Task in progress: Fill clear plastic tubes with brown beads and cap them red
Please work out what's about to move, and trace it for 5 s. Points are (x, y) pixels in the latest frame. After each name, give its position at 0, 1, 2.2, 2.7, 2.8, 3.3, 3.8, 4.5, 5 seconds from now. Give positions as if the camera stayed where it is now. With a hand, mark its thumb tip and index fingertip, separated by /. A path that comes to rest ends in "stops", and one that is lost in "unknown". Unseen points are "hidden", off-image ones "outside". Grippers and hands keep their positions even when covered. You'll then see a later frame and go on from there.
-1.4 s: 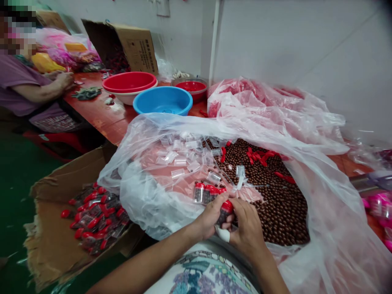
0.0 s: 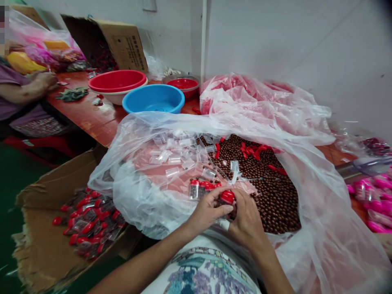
red-capped tube of brown beads: (227, 203) (219, 196) hidden hidden hidden hidden hidden hidden hidden
bunch of red-capped bead tubes: (202, 189) (202, 192) (107, 205) hidden hidden hidden hidden hidden hidden
clear plastic tube: (208, 173) (208, 173) (208, 173) (208, 173) (208, 173) (212, 174) (234, 185) (244, 196) (255, 207)
left hand: (233, 208)/(231, 188) (199, 184)/(196, 180) (102, 205)/(117, 185) (83, 170)/(72, 163) (128, 161)/(127, 154) (213, 176)/(217, 173) (242, 185)/(244, 181) (252, 188)/(252, 187) (261, 200)/(256, 199)
right hand: (229, 211)/(231, 190) (229, 203)/(226, 190) (163, 211)/(156, 185) (199, 205)/(186, 197) (209, 198)/(197, 193) (244, 194)/(235, 187) (279, 204)/(269, 188) (293, 212)/(282, 194) (290, 209)/(279, 193)

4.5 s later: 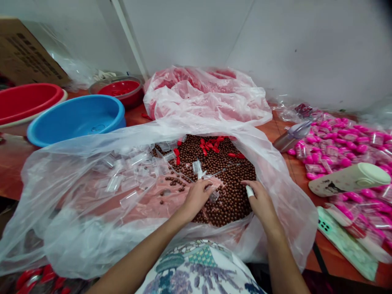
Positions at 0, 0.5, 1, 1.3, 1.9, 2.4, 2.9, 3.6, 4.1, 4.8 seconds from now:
clear plastic tube: (213, 195) (224, 202) (227, 200) (223, 195) (208, 181) (205, 179) (199, 180) (205, 191) (208, 196) (203, 207)
red plastic cap: (236, 155) (236, 155) (236, 155) (236, 155) (236, 155) (232, 157) (229, 165) (224, 181) (215, 189) (207, 196)
left hand: (214, 188)/(216, 186) (225, 197)/(221, 196) (225, 198)/(225, 195) (220, 194)/(223, 194) (203, 186)/(204, 180) (202, 186)/(201, 178) (196, 189)/(196, 177) (203, 193)/(204, 187) (205, 198)/(206, 190) (198, 188)/(208, 190)
right hand: (253, 196)/(241, 182) (250, 194)/(239, 182) (250, 193)/(239, 181) (242, 190)/(233, 181) (237, 178)/(226, 168) (238, 162)/(231, 155) unknown

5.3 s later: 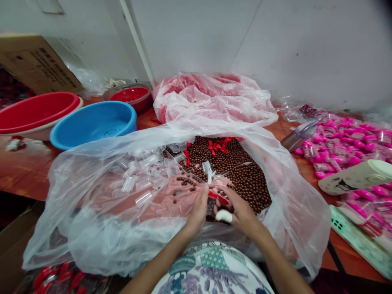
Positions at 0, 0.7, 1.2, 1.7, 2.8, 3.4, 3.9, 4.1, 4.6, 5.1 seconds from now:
clear plastic tube: (211, 207) (208, 206) (210, 208) (200, 196) (208, 207) (205, 199) (208, 203) (208, 206) (205, 211) (200, 207)
red plastic cap: (214, 196) (209, 197) (210, 198) (204, 186) (209, 196) (207, 188) (211, 192) (211, 195) (206, 201) (201, 195)
right hand: (222, 207)/(218, 188) (217, 195)/(209, 190) (217, 202)/(207, 192) (229, 193)/(218, 187) (214, 199)/(205, 190) (214, 201)/(212, 183) (212, 207)/(219, 179) (206, 215)/(212, 186) (205, 216)/(205, 201) (204, 215)/(201, 190)

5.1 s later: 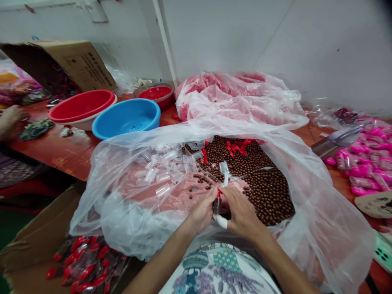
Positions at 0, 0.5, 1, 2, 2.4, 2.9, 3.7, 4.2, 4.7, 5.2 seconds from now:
clear plastic tube: (216, 206) (222, 203) (219, 208) (212, 210) (203, 203) stops
red plastic cap: (219, 194) (223, 192) (220, 197) (214, 199) (204, 193) stops
clear plastic tube: (224, 167) (224, 167) (224, 167) (224, 167) (226, 169) (231, 166) (240, 163) (217, 162) (220, 159) (225, 158)
red plastic cap: hidden hidden hidden hidden hidden hidden hidden (238, 148) (241, 158) (238, 185)
left hand: (219, 189)/(225, 187) (227, 200)/(225, 187) (226, 204)/(222, 193) (214, 191)/(218, 184) (219, 171)/(233, 168) (231, 174)/(231, 167) (248, 171)/(241, 161) (221, 166)/(220, 158) (221, 161)/(220, 156) (229, 160)/(227, 156)
right hand: (221, 214)/(220, 189) (225, 210)/(223, 189) (224, 213)/(222, 199) (213, 217)/(214, 195) (215, 213)/(211, 197) (236, 208)/(229, 201) (263, 192)/(250, 177) (239, 157)/(233, 151) (253, 166)/(248, 161) (253, 190)/(243, 179)

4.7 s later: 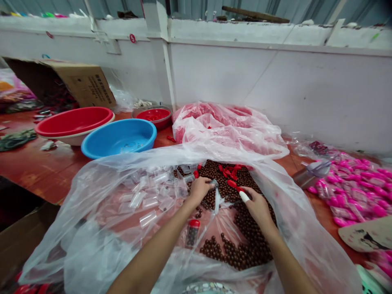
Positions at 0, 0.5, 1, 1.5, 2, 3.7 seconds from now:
clear plastic tube: (213, 185) (217, 184) (226, 196) (228, 216) (226, 224) (221, 240)
red plastic cap: (233, 185) (230, 214) (243, 204) (243, 206) (234, 215) (225, 225)
left hand: (213, 186)/(213, 181) (222, 186)/(220, 181) (228, 207)/(227, 195) (230, 227)/(228, 212) (230, 236)/(228, 220) unknown
right hand: (244, 194)/(240, 188) (246, 221)/(235, 207) (247, 212)/(247, 197) (247, 212)/(241, 204) (238, 232)/(232, 211) (220, 255)/(227, 218)

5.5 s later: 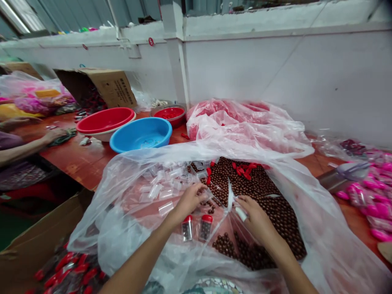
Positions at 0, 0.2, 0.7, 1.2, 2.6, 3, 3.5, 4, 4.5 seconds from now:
clear plastic tube: hidden (212, 194) (223, 183) (225, 179) (237, 196) (238, 203) (237, 207) (238, 212) (233, 220)
red plastic cap: hidden (249, 174) (246, 176) (246, 177) (251, 183) (251, 188) (243, 199) (241, 204) (237, 209)
right hand: (244, 210)/(234, 199) (254, 189)/(246, 178) (247, 183)/(243, 176) (246, 181)/(244, 175) (254, 188)/(249, 182) (254, 193)/(248, 187) (251, 205)/(244, 195) (240, 221)/(242, 198) (235, 228)/(237, 205)

